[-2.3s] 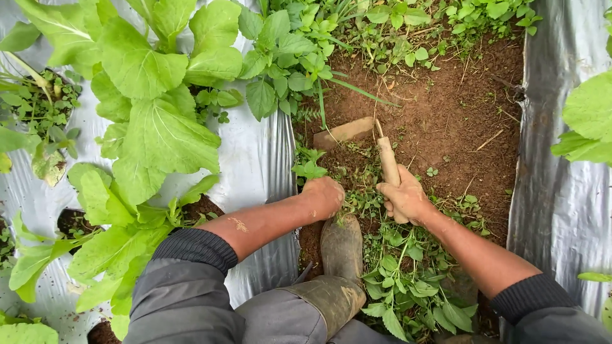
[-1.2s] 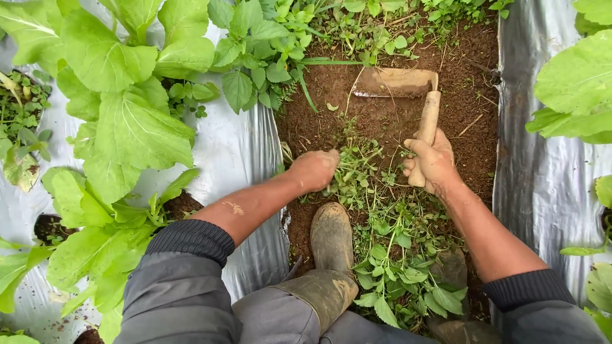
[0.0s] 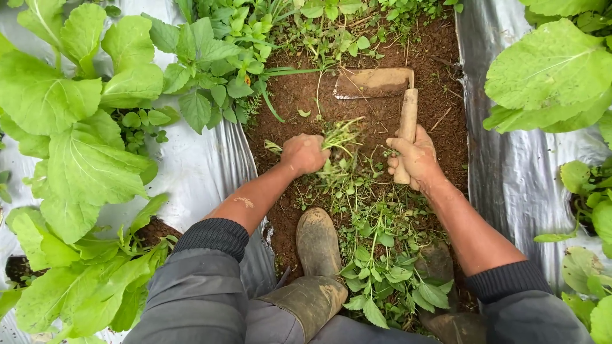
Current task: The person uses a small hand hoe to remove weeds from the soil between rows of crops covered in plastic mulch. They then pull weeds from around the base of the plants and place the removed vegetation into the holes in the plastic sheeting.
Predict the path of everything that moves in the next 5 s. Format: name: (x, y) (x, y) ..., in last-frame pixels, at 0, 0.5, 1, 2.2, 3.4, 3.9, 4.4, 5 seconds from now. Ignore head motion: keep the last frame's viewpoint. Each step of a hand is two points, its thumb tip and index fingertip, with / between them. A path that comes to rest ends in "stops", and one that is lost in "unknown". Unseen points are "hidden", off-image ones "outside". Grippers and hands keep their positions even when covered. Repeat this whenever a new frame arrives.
small hand hoe with wooden handle: (410, 96) (427, 88) (422, 91) (429, 89) (387, 64) (390, 17) (389, 35) (398, 40)
pile of uprooted weeds: (384, 258) (384, 258) (387, 256) (377, 237) stops
handful of thin-stemmed weeds: (339, 143) (346, 185) (390, 216) (352, 196) hidden hidden hidden hidden
left hand: (329, 153)/(320, 153) (340, 141)/(326, 119) (368, 230)/(381, 217) (323, 155)/(328, 150) (279, 123)/(281, 120) (280, 119)/(284, 109) (283, 115)/(284, 105) (278, 122)/(280, 119)
right hand: (387, 140)/(397, 132) (402, 134)/(411, 125) (399, 143)/(408, 132) (399, 135)/(411, 130) (346, 89)/(363, 90) (345, 48)/(364, 49) (348, 68)/(361, 67) (357, 74)/(370, 73)

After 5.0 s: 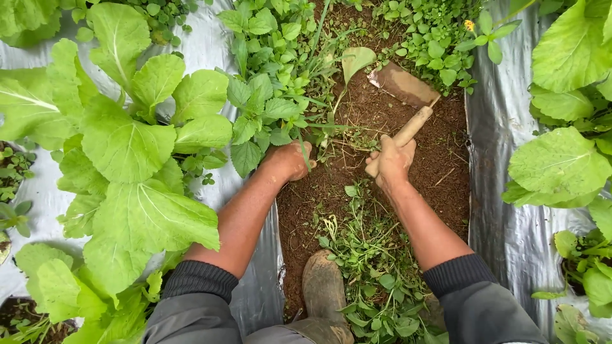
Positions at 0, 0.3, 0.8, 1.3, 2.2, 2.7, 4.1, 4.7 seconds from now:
small hand hoe with wooden handle: (424, 114) (361, 115) (395, 82) (386, 97) (380, 114) (381, 136) (418, 129) (429, 143)
pile of uprooted weeds: (377, 279) (377, 279) (377, 279) (377, 279) (377, 279) (377, 279) (377, 279) (391, 291)
left hand: (305, 169)/(305, 165) (316, 141)/(312, 135) (325, 153)/(328, 132) (321, 153)/(321, 133) (318, 152)/(315, 135) (314, 153)/(309, 137) (352, 247)/(346, 209) (370, 252)/(369, 237)
right hand: (385, 137)/(394, 136) (335, 148)/(341, 146) (363, 111)/(371, 107) (353, 126)/(361, 123) (351, 147)/(360, 144) (356, 170)/(364, 167) (380, 157)/(390, 155) (400, 181)/(408, 176)

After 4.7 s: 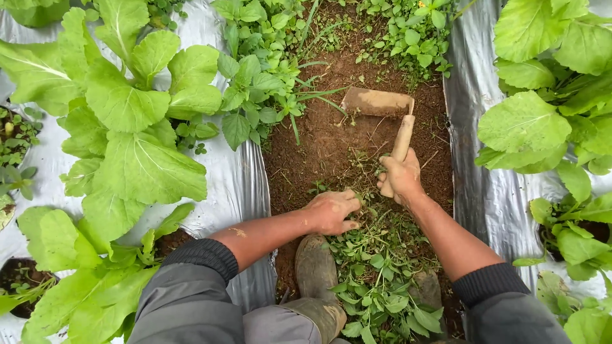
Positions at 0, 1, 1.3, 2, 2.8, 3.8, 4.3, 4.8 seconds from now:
small hand hoe with wooden handle: (407, 121) (394, 190) (422, 164) (410, 146) (369, 149) (369, 150) (377, 131) (378, 138)
pile of uprooted weeds: (380, 269) (377, 275) (380, 277) (379, 282) stops
bunch of leafy weeds and grass blades: (260, 94) (260, 94) (260, 94) (260, 94) (307, 108) (314, 137) (319, 88) (314, 87)
left hand: (356, 224)/(355, 212) (342, 210)/(342, 205) (337, 254)/(340, 232) (330, 204)/(329, 193) (273, 129)/(276, 102) (297, 162)/(299, 153) (287, 104)/(289, 93) (285, 112)/(288, 114)
right hand: (382, 158)/(390, 155) (402, 241)/(404, 228) (406, 213)/(414, 205) (391, 188)/(399, 182) (342, 179)/(352, 175) (348, 182)/(355, 178) (351, 164)/(359, 160) (354, 169)/(362, 165)

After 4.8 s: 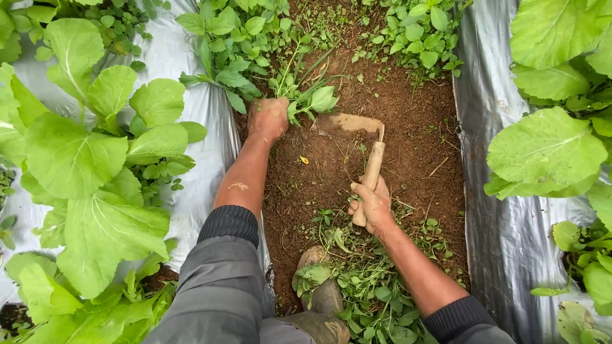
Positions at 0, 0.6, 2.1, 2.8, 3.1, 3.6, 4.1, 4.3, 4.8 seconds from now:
small hand hoe with wooden handle: (378, 148) (377, 149) (421, 134) (442, 136) (442, 137) (404, 143) (402, 144) (399, 148) (413, 146)
bunch of leafy weeds and grass blades: (306, 94) (333, 176) (385, 299) (407, 300) (407, 300) (407, 300) (407, 300) (407, 300) (404, 283)
left hand: (280, 118)/(284, 120) (312, 193)/(318, 190) (355, 278)/(361, 246) (375, 213)/(379, 189) (380, 229)/(380, 221) (286, 161)/(279, 160) (301, 148)/(295, 154) (307, 150)/(299, 154) (374, 266)/(364, 243)
right hand: (352, 184)/(361, 178) (354, 186)/(365, 179) (397, 190)/(406, 178) (412, 183)/(422, 174) (413, 185)/(423, 175) (385, 193)/(394, 182) (382, 193)/(391, 182) (382, 196)/(390, 186) (394, 187)/(401, 186)

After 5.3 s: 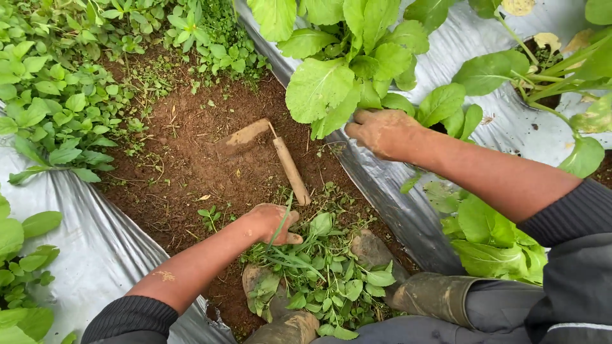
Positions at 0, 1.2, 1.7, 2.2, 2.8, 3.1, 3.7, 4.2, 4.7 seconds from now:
left hand: (298, 241)/(292, 223) (362, 178)/(357, 163) (353, 194)/(347, 179) (348, 195)/(342, 183) (348, 196)/(341, 182) (361, 176)/(356, 164) (417, 149)/(426, 112) (437, 109)/(440, 66) (440, 112)/(440, 66)
right hand: (367, 140)/(369, 138) (550, 22)/(543, 13) (558, 63)/(546, 62) (532, 44)/(536, 31) (531, 22)/(542, 16) (467, 29)/(493, 11) outside outside outside

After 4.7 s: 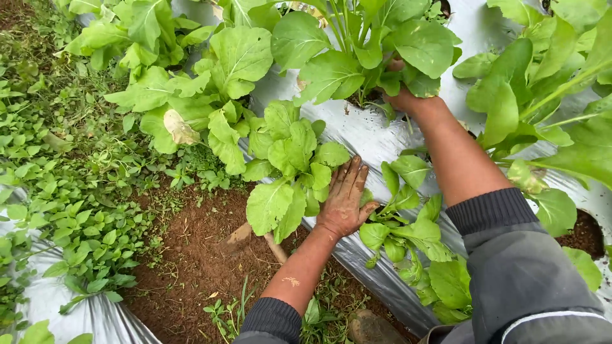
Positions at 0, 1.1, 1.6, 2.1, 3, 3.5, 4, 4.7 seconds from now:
handful of broad leaves and weed stems: (418, 84) (413, 94) (384, 95) (359, 152) (318, 91) (294, 140) (268, 289) outside
left hand: (381, 202)/(368, 167) (382, 202)/(366, 166) (382, 201)/(367, 166) (381, 204)/(369, 174) (382, 201)/(369, 165) (388, 201)/(379, 173) (286, 252)/(293, 229) (246, 237)/(244, 230)
right hand: (392, 65)/(396, 58) (429, 111)/(439, 101) (368, 110)/(379, 98) (352, 148)/(336, 139) (323, 81)/(333, 73) (322, 152)/(308, 142) (290, 297)/(270, 288) (259, 242)/(247, 230)

